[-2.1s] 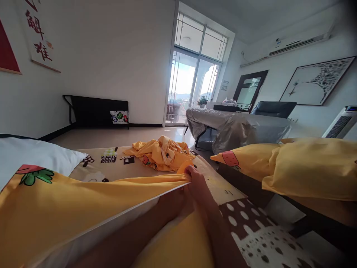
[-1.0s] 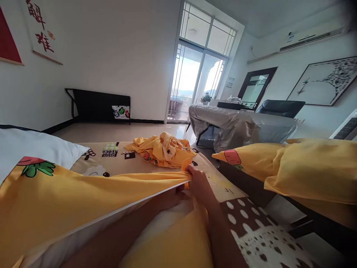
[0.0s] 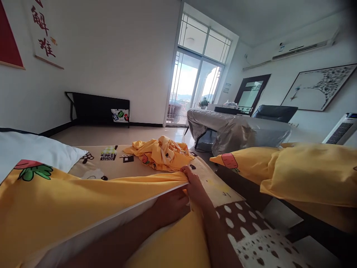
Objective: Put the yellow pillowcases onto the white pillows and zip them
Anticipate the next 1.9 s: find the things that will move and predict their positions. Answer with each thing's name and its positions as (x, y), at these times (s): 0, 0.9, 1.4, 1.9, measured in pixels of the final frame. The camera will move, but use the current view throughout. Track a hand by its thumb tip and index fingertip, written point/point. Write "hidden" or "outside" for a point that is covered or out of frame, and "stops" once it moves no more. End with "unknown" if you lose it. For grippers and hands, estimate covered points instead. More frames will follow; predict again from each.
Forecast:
right hand: (184, 185)/(181, 176) (189, 188)/(182, 182) (188, 184)/(180, 180) (190, 187)/(185, 184)

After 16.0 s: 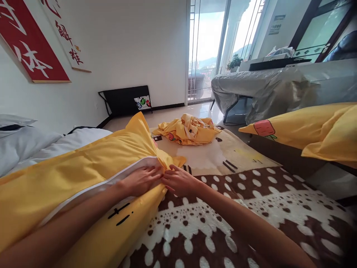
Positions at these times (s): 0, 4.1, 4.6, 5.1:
yellow pillowcase with carrot print: (84, 173) (99, 178) stops
white pillow: (86, 198) (107, 214) stops
left hand: (155, 181)/(162, 177) (174, 166)/(173, 167) unknown
right hand: (166, 186)/(164, 184) (180, 169)/(180, 168) stops

